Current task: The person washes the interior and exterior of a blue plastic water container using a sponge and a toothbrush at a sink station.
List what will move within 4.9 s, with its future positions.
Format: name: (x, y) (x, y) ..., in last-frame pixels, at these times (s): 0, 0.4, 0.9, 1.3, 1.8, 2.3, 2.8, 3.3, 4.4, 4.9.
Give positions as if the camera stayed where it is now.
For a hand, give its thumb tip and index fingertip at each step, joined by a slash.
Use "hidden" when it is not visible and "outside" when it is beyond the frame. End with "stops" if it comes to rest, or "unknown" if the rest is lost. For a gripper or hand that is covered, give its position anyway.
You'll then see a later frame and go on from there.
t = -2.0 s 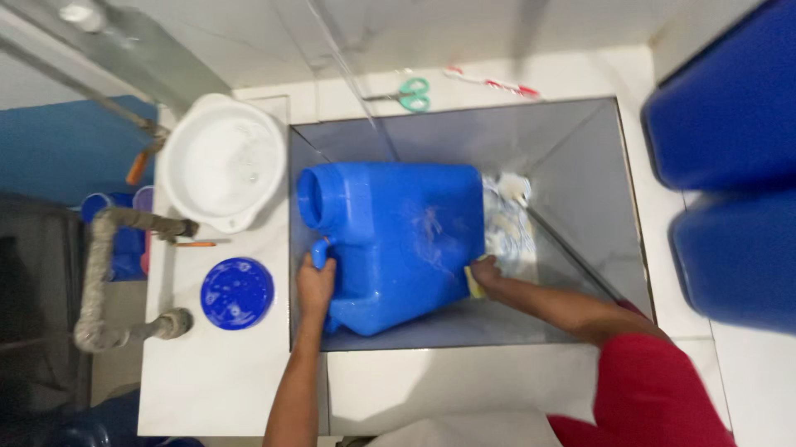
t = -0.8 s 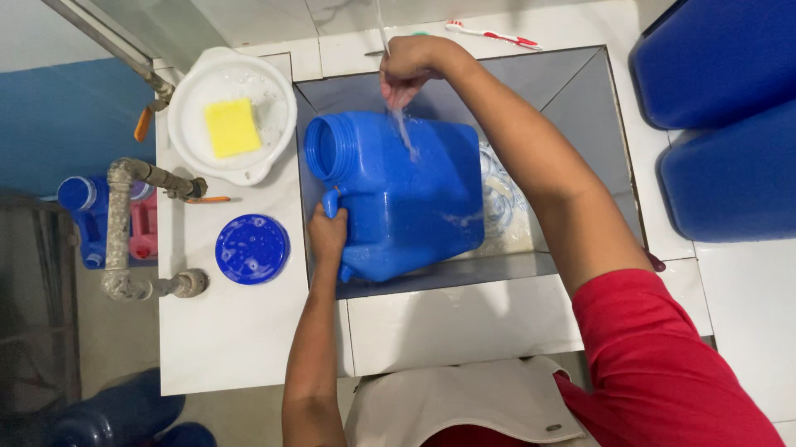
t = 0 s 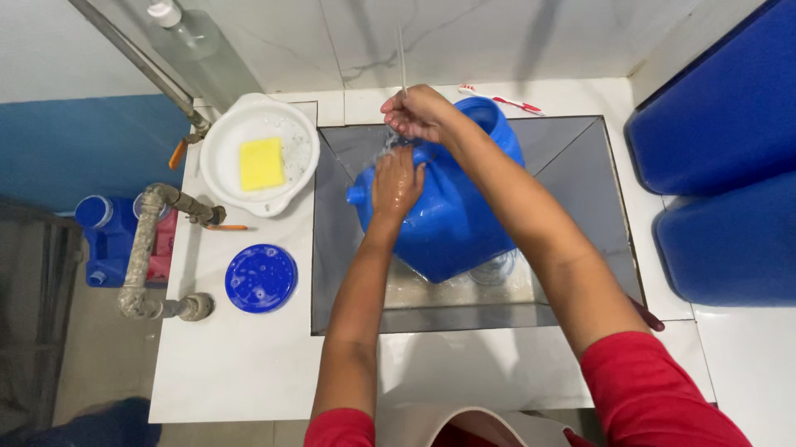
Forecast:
blue plastic water container: (442, 199) (442, 196) (429, 213) (419, 233) (389, 234) (393, 232) (270, 266) (324, 258) (444, 203) (441, 211)
left hand: (421, 168)/(409, 154) (426, 157)/(415, 142) (401, 221)/(395, 202) (398, 253)/(388, 242) (362, 264)/(340, 276) (328, 261)/(310, 277) (177, 346)/(165, 344) (265, 325)/(261, 317) (425, 177)/(410, 156) (421, 184)/(411, 166)
right hand: (391, 105)/(386, 112) (400, 122)/(397, 128) (403, 113)/(408, 121) (396, 104)/(389, 109) (492, 168)/(481, 157) (491, 161)/(491, 161) (403, 137)/(403, 133) (383, 94)/(376, 108) (382, 103)/(386, 116) (404, 120)/(397, 129)

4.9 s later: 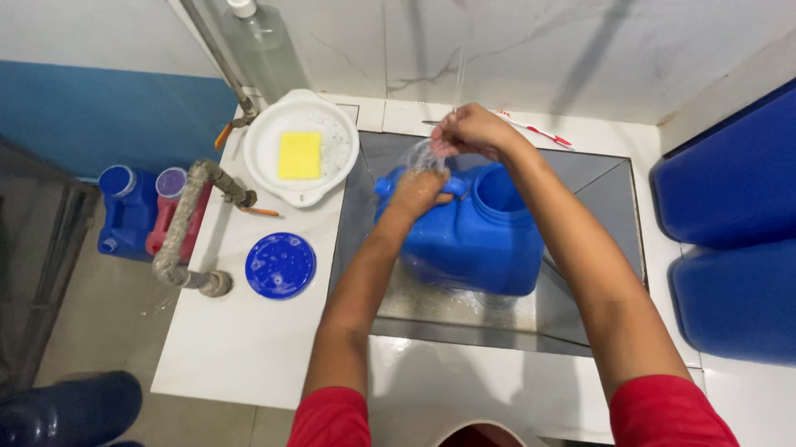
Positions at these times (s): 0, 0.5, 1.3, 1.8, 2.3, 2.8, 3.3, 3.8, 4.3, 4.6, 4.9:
blue plastic water container: (466, 226) (479, 252) (383, 184) (399, 207) (418, 230) (401, 240) (422, 191) (578, 181) (553, 199) (539, 200) (550, 197)
orange valve lever: (261, 211) (261, 211) (261, 211) (261, 211) (261, 211) (261, 211) (261, 211) (253, 206) (246, 201) (228, 194) (229, 188)
left hand: (451, 197)/(445, 180) (409, 244)/(408, 232) (288, 316)/(311, 297) (300, 323)/(319, 312) (297, 329)/(326, 324) (267, 340)/(302, 330) (249, 323)/(289, 293) (270, 149)/(262, 143) (235, 181)/(235, 182) (218, 187)/(223, 187) (229, 184)/(224, 175)
right hand: (448, 135)/(440, 142) (452, 218)/(447, 185) (422, 29)/outside (425, 60)/outside (436, 70)/(463, 46) (436, 69)/(462, 57) (510, 107)/(526, 54) (541, 223)/(556, 204) (513, 229)/(531, 208) (508, 232)/(525, 210) (501, 234)/(516, 212)

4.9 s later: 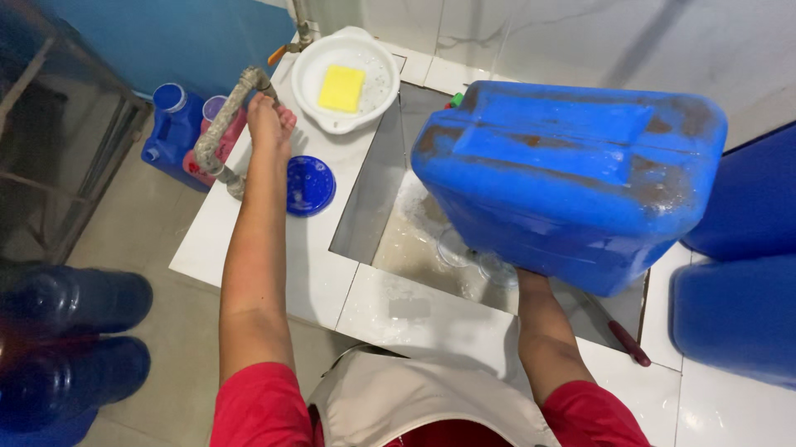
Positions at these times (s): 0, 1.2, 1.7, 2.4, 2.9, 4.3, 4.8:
blue plastic water container: (566, 180) (560, 173) (574, 175) (623, 146) (578, 158) (502, 185) (541, 219)
orange valve lever: (270, 102) hidden hidden (309, 123) stops
left hand: (270, 100)/(267, 92) (273, 102)/(274, 92) (299, 128)/(275, 102) (394, 152)/(403, 148) (386, 136)/(388, 119) (503, 159)/(505, 142) (422, 165)/(429, 150)
right hand: (510, 205)/(529, 190) (508, 210)/(523, 193) (507, 209)/(520, 192) (522, 206)/(533, 184) (667, 185)/(693, 169) (491, 80)/(482, 90) (546, 175)/(547, 199)

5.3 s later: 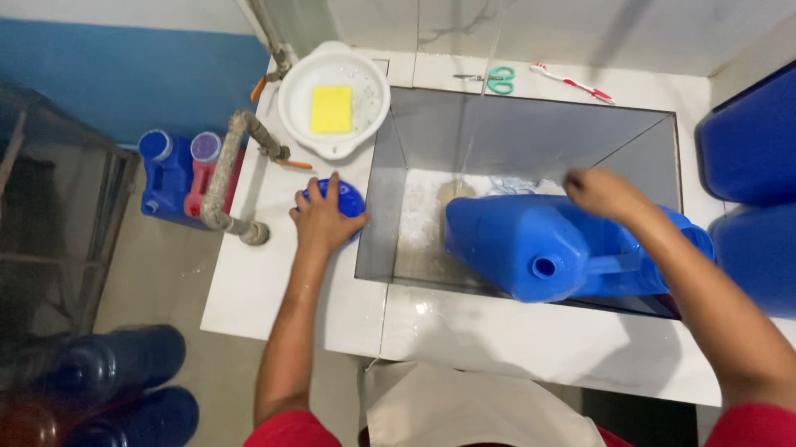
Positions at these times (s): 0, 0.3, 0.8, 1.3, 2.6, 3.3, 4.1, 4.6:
large round blue lid: (336, 202) (449, 138) (475, 134) (470, 136) (488, 114) (496, 164) (438, 126) (417, 101)
red and white toothbrush: (571, 82) (571, 82) (571, 82) (571, 82) (585, 80) (566, 126) (517, 105) (495, 139)
left hand: (370, 214)/(336, 168) (444, 112)/(433, 105) (453, 102)/(462, 114) (465, 100)/(472, 104) (475, 149)/(485, 137) (492, 167)/(496, 150) (404, 130)/(406, 104) (383, 107)/(397, 86)
right hand: (565, 186)/(568, 187) (495, 61)/(487, 72) (488, 68)/(480, 82) (485, 56)/(477, 71) (592, 92)/(589, 85) (583, 143)/(544, 117) (517, 139)/(505, 103) (507, 157)/(484, 127)

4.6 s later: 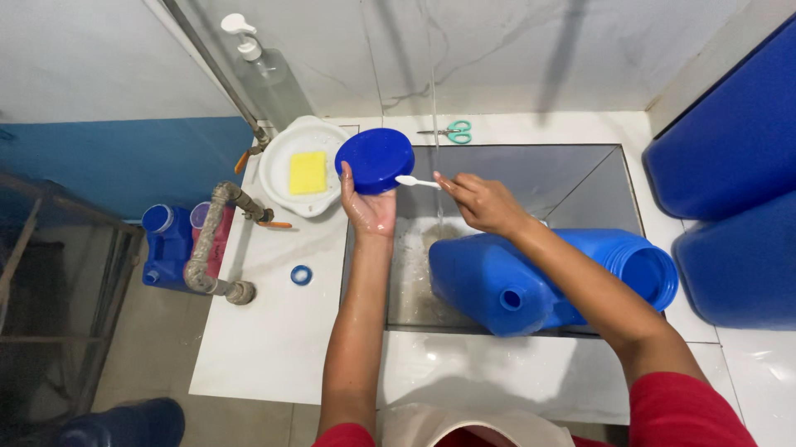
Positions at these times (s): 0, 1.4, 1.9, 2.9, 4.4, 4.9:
large round blue lid: (374, 160) (412, 179) (433, 181) (428, 137) (517, 159) (507, 168)
small blue cap: (301, 274) (301, 274) (301, 274) (301, 274) (445, 150) (441, 132)
red and white toothbrush: (435, 185) (525, 118) (525, 126) stops
left hand: (344, 168)/(356, 150) (378, 161)/(407, 160) (413, 160)/(428, 157) (396, 201)/(385, 172) (446, 146)/(449, 141) (442, 132)/(445, 120)
right hand: (456, 198)/(431, 176) (504, 130)/(503, 118) (426, 142)/(421, 154) (439, 170)/(417, 158) (555, 145)/(540, 142) (525, 159)/(519, 157)

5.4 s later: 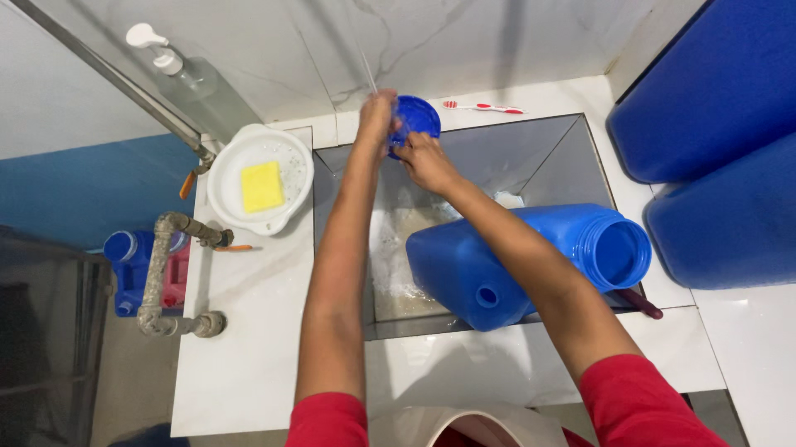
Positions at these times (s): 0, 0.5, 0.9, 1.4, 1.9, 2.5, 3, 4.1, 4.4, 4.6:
blue plastic water container: (516, 263) (516, 263) (516, 263) (516, 263) (516, 263) (516, 263) (516, 263) (523, 248) (523, 246) (506, 252)
large round blue lid: (413, 125) (407, 124) (402, 125) (396, 131) (381, 124) (382, 103) (395, 153) (613, 237) (608, 244) (589, 253)
small blue cap: (426, 190) (460, 272) hidden hidden hidden (482, 281) stops
left hand: (389, 101)/(392, 95) (470, 284)/(455, 261) (496, 281)/(467, 290) (492, 296)/(484, 281) (488, 286)/(477, 277) (502, 290)/(471, 284) (496, 297)/(474, 275) (551, 271)/(547, 251) (534, 272)/(536, 268) (524, 276)/(526, 269)
right hand: (410, 164)/(397, 156) (411, 168)/(395, 162) (412, 170)/(389, 162) (414, 169)/(394, 163) (405, 158)/(389, 151) (402, 152)/(383, 146) (384, 132)/(391, 115) (580, 254)/(604, 204) (573, 268)/(590, 216) (556, 268)/(578, 223)

